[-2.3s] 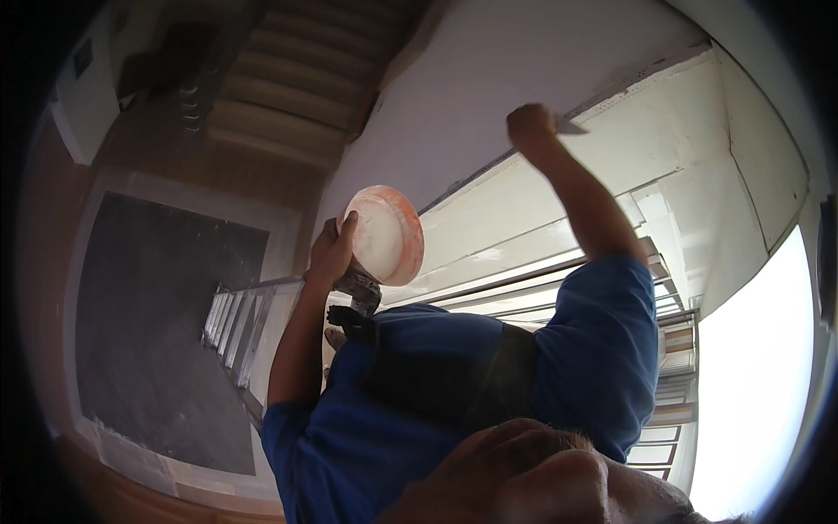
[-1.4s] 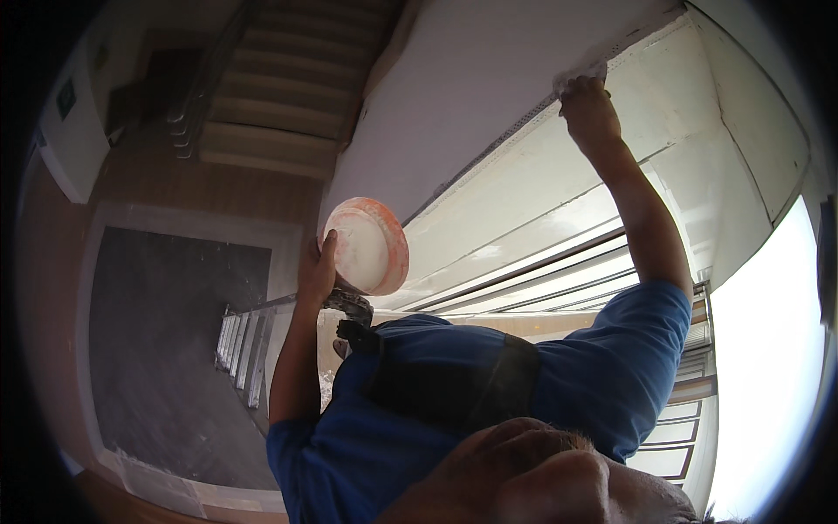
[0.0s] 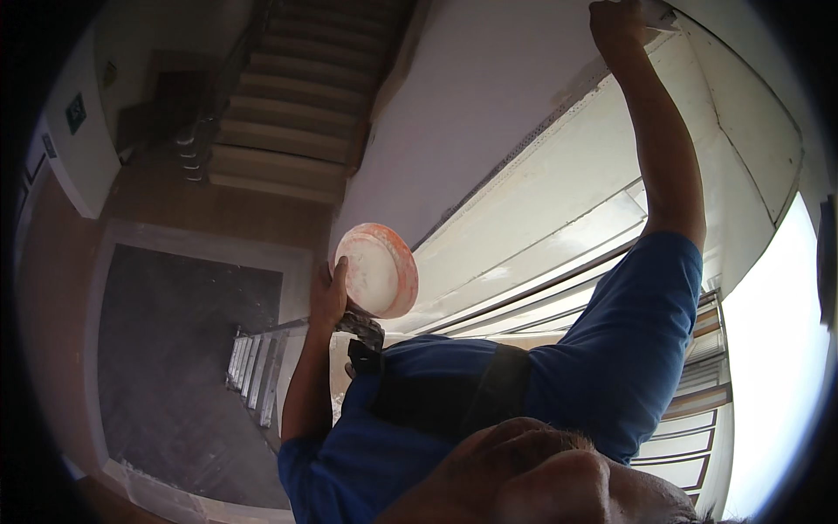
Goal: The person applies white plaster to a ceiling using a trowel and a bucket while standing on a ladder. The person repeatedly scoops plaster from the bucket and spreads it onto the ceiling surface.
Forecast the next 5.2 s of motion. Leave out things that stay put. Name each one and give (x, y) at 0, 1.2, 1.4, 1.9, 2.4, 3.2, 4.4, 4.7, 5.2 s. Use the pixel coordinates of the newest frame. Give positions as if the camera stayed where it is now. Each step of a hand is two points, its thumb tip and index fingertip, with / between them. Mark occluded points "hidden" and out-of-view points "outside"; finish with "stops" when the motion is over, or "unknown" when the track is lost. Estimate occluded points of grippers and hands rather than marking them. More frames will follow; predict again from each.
orange plastic plaster bowl: (376, 270) (355, 265) (350, 263) (355, 270) (345, 263) (341, 261) (358, 259) stops
plaster-covered scraper trowel: (653, 14) (590, 99) (578, 114) (546, 185) (637, 146) (631, 99) (549, 106) (558, 97) (573, 81)
left hand: (343, 258)/(339, 261) (316, 257)/(316, 263) (308, 258)/(310, 261) (308, 264)/(310, 260) (305, 270)/(303, 265) (301, 271)/(297, 267) (334, 266)/(315, 264) stops
right hand: (606, 25)/(604, 18) (639, 80)/(632, 62) (576, 141)/(569, 121) (552, 202)/(551, 189) (640, 160)/(642, 147) (646, 107)/(638, 92) (509, 125)/(508, 115) (512, 68)/(508, 64) (537, 95)/(532, 82)

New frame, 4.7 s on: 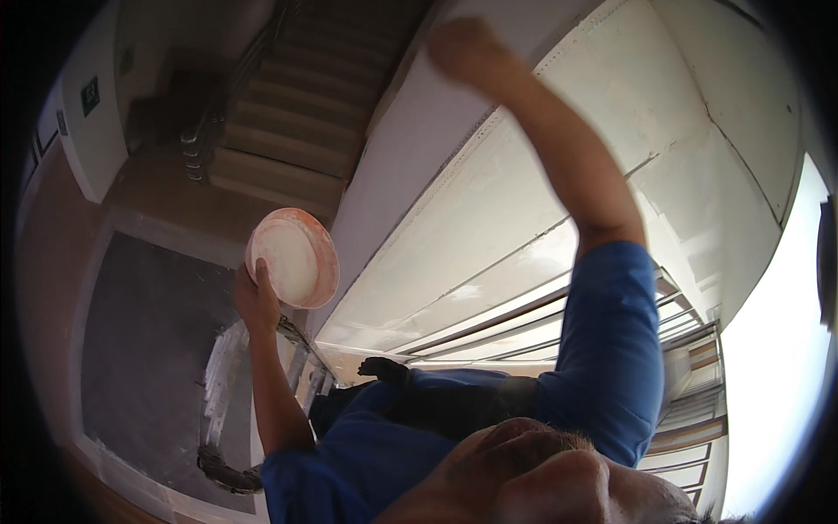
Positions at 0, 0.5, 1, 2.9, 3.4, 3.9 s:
plaster-covered scraper trowel: (509, 86) (522, 65) (442, 266) (308, 332) (312, 340) (299, 337)
left hand: (261, 259)/(253, 258) (257, 258)/(252, 256) (243, 265)/(242, 267) unknown
right hand: (447, 54)/(446, 51) (479, 82)/(475, 70) (448, 259)/(443, 253) (316, 338)/(308, 344) (316, 340)/(311, 351) (304, 345)/(299, 339)

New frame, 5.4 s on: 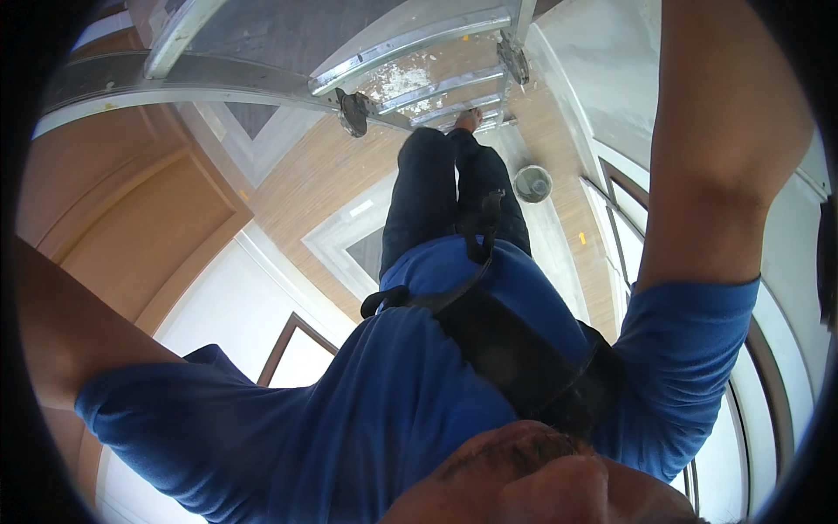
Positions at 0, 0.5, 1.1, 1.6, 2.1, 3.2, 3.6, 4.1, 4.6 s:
plaster-covered scraper trowel: hidden hidden (612, 132) (582, 236) (522, 275) (496, 259) (502, 268) (487, 246) (510, 269)

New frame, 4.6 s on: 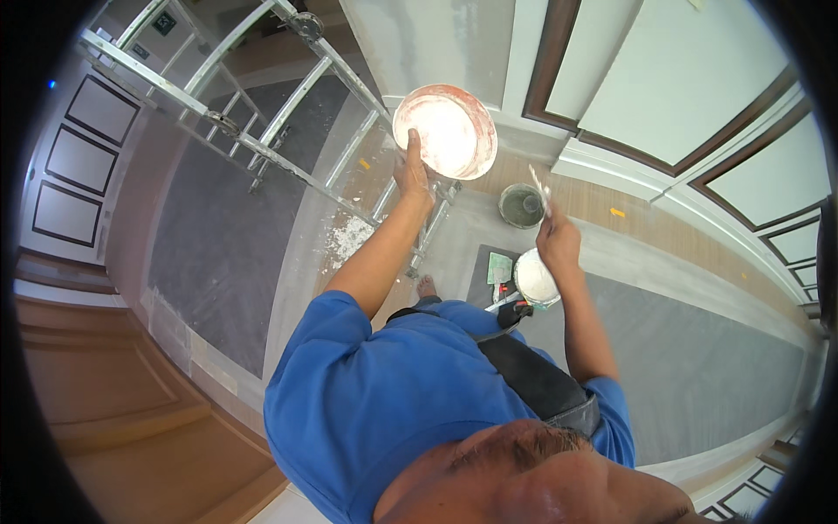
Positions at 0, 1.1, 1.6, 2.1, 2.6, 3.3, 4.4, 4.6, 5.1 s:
orange plastic plaster bowl: (445, 132) (374, 54) (417, 36) (416, 49) (418, 66) (412, 68) (385, 42) (381, 35) (385, 31)
plaster-covered scraper trowel: (540, 190) (467, 127) (427, 71) (439, 62) outside outside outside outside (394, 9)
left hand: (412, 134)/(415, 137) (344, 55)/(350, 60) (402, 33)/(395, 36) (382, 43)/(389, 52) (378, 63)/(395, 67) (372, 71)/(389, 72) (340, 62)/(360, 53) (337, 52)/(358, 45) (336, 42)/(360, 34)
right hand: (544, 223)/(544, 198) (468, 151)/(470, 130) (436, 72)/(436, 72) (444, 49)/(433, 51) outside outside outside outside (397, 3)/(392, 3)

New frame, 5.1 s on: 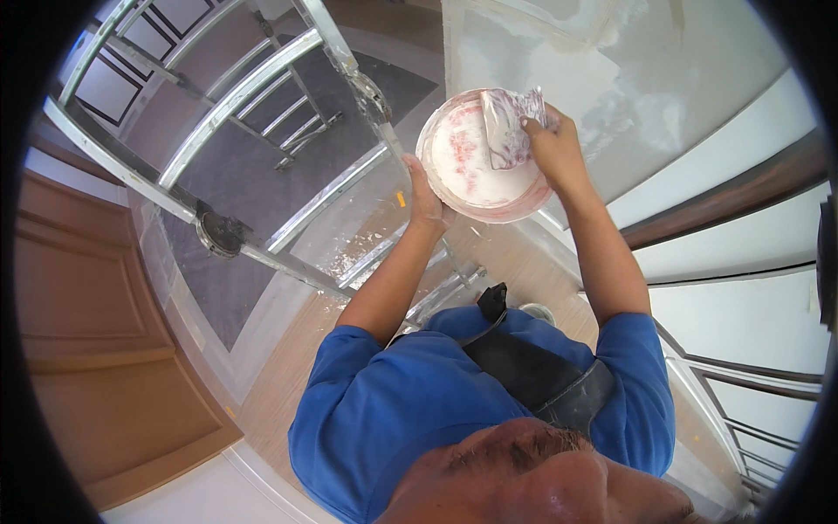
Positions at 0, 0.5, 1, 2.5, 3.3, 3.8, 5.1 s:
orange plastic plaster bowl: (482, 156) (485, 155) (471, 156) (483, 163) (498, 162) (485, 179) (485, 179)
plaster-covered scraper trowel: (513, 126) (462, 117) (430, 150) outside outside outside outside
left hand: (403, 150)/(446, 130) (399, 150)/(444, 133) (366, 135)/(425, 125) (434, 170)/(459, 158) (440, 160)/(468, 150) (430, 179)/(456, 167) (427, 178)/(458, 164)
right hand: (522, 120)/(514, 109) (468, 134)/(465, 124) (443, 160)/(451, 151) outside unknown

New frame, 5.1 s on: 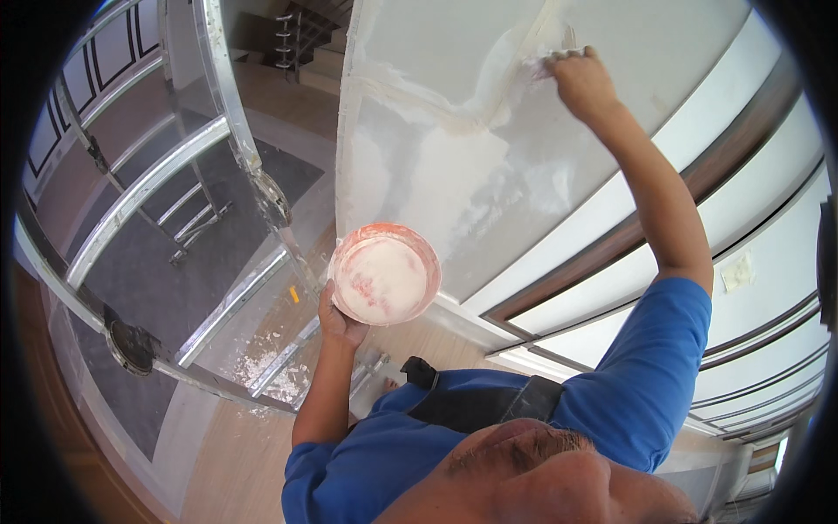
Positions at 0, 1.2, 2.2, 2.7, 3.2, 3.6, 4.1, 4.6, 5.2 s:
orange plastic plaster bowl: (384, 274) (386, 260) (395, 244) (400, 243) (396, 247) (390, 247) (394, 233) (371, 221) (389, 232)
plaster-covered scraper trowel: (545, 64) (550, 23) (494, 213) (486, 217) (433, 222) (428, 205) (390, 269) (426, 224) (416, 230)
left hand: (328, 280)/(355, 261) (330, 268)/(354, 248) (323, 253)/(352, 221) (339, 250)/(364, 226) (361, 227)/(369, 223) (388, 235)/(373, 224) (389, 251)/(374, 220) (350, 243)/(339, 206) (375, 272)/(352, 217)
right hand: (565, 67)/(556, 63) (569, 36)/(551, 18) (514, 230)/(509, 209) (501, 227)/(494, 213) (444, 250)/(426, 228) (425, 240)/(412, 220) (408, 277)/(393, 265) (435, 225)/(428, 211) (419, 223)/(411, 220)

